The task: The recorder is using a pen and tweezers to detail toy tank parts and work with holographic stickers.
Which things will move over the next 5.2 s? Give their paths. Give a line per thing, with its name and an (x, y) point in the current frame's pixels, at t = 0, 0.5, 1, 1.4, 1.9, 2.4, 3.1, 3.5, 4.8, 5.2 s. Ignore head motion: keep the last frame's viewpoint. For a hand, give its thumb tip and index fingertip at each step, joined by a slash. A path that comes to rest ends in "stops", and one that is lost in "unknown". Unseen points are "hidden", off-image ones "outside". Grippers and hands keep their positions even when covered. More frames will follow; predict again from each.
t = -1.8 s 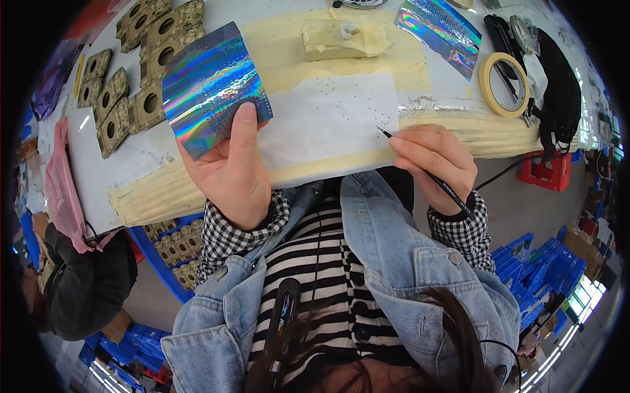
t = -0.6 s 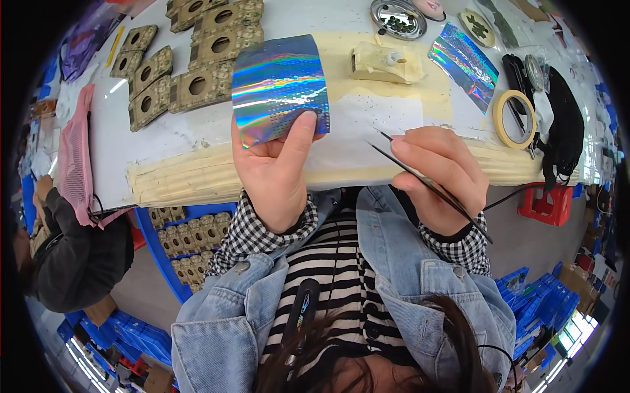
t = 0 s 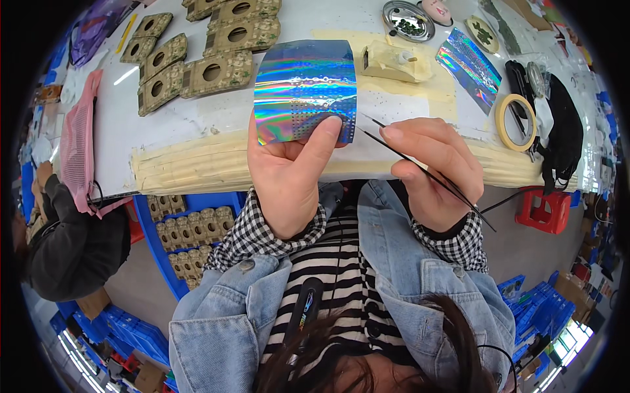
holographic sticker sheet: (306, 90) (313, 90) (310, 96) (313, 105) stops
black tweezers: (430, 174) (439, 169) (422, 182) (422, 181) (419, 186) (420, 184) (422, 182) (418, 186) (398, 193) (398, 193)
left hand: (333, 122)/(309, 94) (341, 130)/(312, 96) (342, 127)/(319, 97) (349, 125)/(329, 99) (353, 126)/(337, 102) (351, 128)/(339, 104) (349, 125)/(345, 107) (347, 125)/(344, 106) stops
right hand: (382, 169)/(388, 131) (391, 162)/(394, 128) (377, 186)/(393, 131) (380, 166)/(390, 128) (379, 161)/(385, 135) unknown

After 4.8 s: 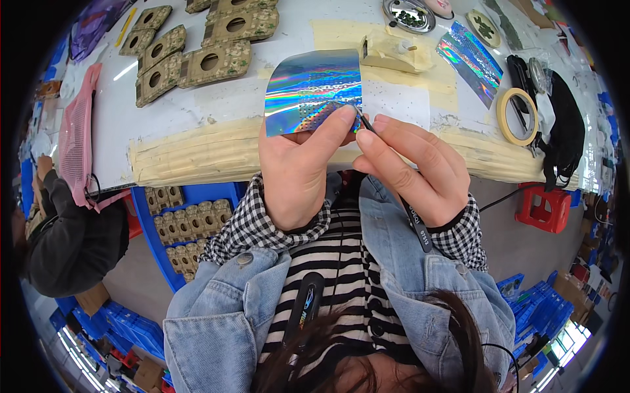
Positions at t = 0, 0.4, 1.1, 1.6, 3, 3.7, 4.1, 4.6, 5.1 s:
holographic sticker sheet: (314, 90) (314, 93) (280, 89) (284, 88) (301, 86) stops
black tweezers: (398, 182) (397, 182) (405, 153) (421, 145) (406, 169) (403, 172) (406, 171) (392, 182) (393, 182)
left hand: (341, 109)/(340, 89) (342, 112)/(341, 92) (312, 101)/(302, 80) (314, 102)/(303, 81) (333, 110)/(319, 87) (333, 111)/(317, 89) (331, 113)/(303, 85) (331, 107)/(324, 90) (332, 108)/(324, 92)
right hand: (364, 159)/(369, 134) (364, 160)/(368, 136) (377, 131)/(380, 113) (387, 126)/(390, 108) (359, 153)/(364, 117) (362, 152)/(364, 119) (361, 151)/(364, 117) (353, 159)/(359, 125) (353, 159)/(358, 125)

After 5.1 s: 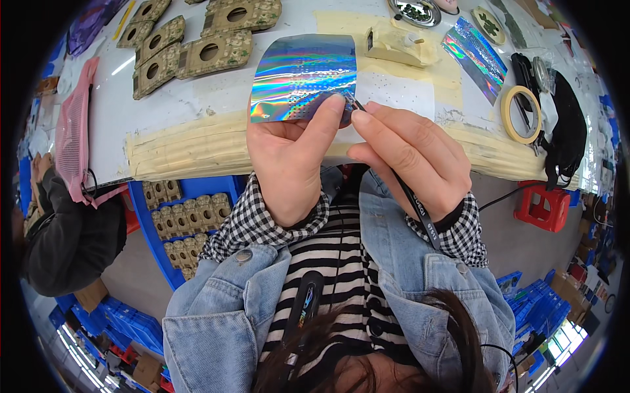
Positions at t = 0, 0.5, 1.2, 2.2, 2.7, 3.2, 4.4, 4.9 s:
holographic sticker sheet: (304, 78) (305, 79) (304, 81) (307, 79) (308, 76) (306, 80) (294, 81) (282, 78)
black tweezers: (399, 177) (397, 177) (397, 177) (401, 177) (401, 177) (399, 176) (408, 171) (407, 141)
left hand: (336, 100)/(329, 83) (336, 100)/(331, 84) (336, 101)/(329, 84) (334, 105)/(329, 81) (337, 102)/(324, 80) (335, 103)/(327, 82) (321, 97)/(316, 79) (308, 94)/(301, 73)
right hand: (357, 152)/(364, 117) (356, 153)/(362, 118) (356, 153)/(362, 118) (360, 153)/(365, 121) (361, 154)/(366, 122) (361, 154)/(361, 120) (372, 144)/(374, 114) (376, 122)/(384, 101)

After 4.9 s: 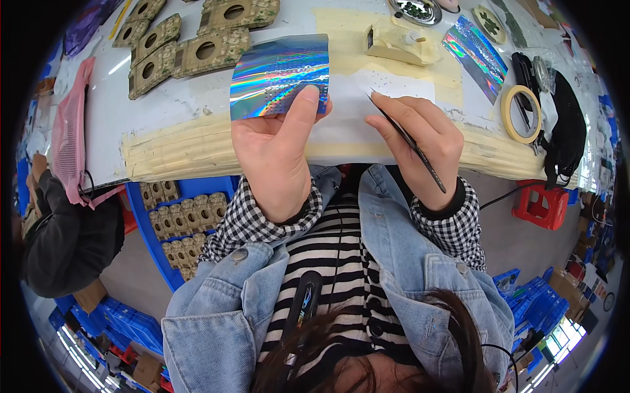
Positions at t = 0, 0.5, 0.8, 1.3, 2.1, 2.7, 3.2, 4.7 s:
holographic sticker sheet: (281, 77) (292, 75) (302, 72) (315, 67) (298, 72) (306, 71) (309, 79) (296, 77)
black tweezers: (408, 140) (410, 139) (409, 139) (410, 139) (437, 147) (421, 160) (431, 144) (413, 165)
left hand: (307, 93)/(300, 71) (316, 90)/(314, 76) (324, 94)/(323, 76) (333, 88)/(334, 75) (319, 93)/(312, 75) (337, 103)/(328, 78) (344, 103)/(330, 75) (338, 106)/(331, 90)
right hand: (376, 121)/(384, 100) (375, 121)/(384, 100) (377, 123)/(383, 100) (376, 123)/(384, 100) (390, 133)/(405, 105) (379, 144)/(384, 108) (377, 128)/(380, 87) (372, 135)/(376, 104)

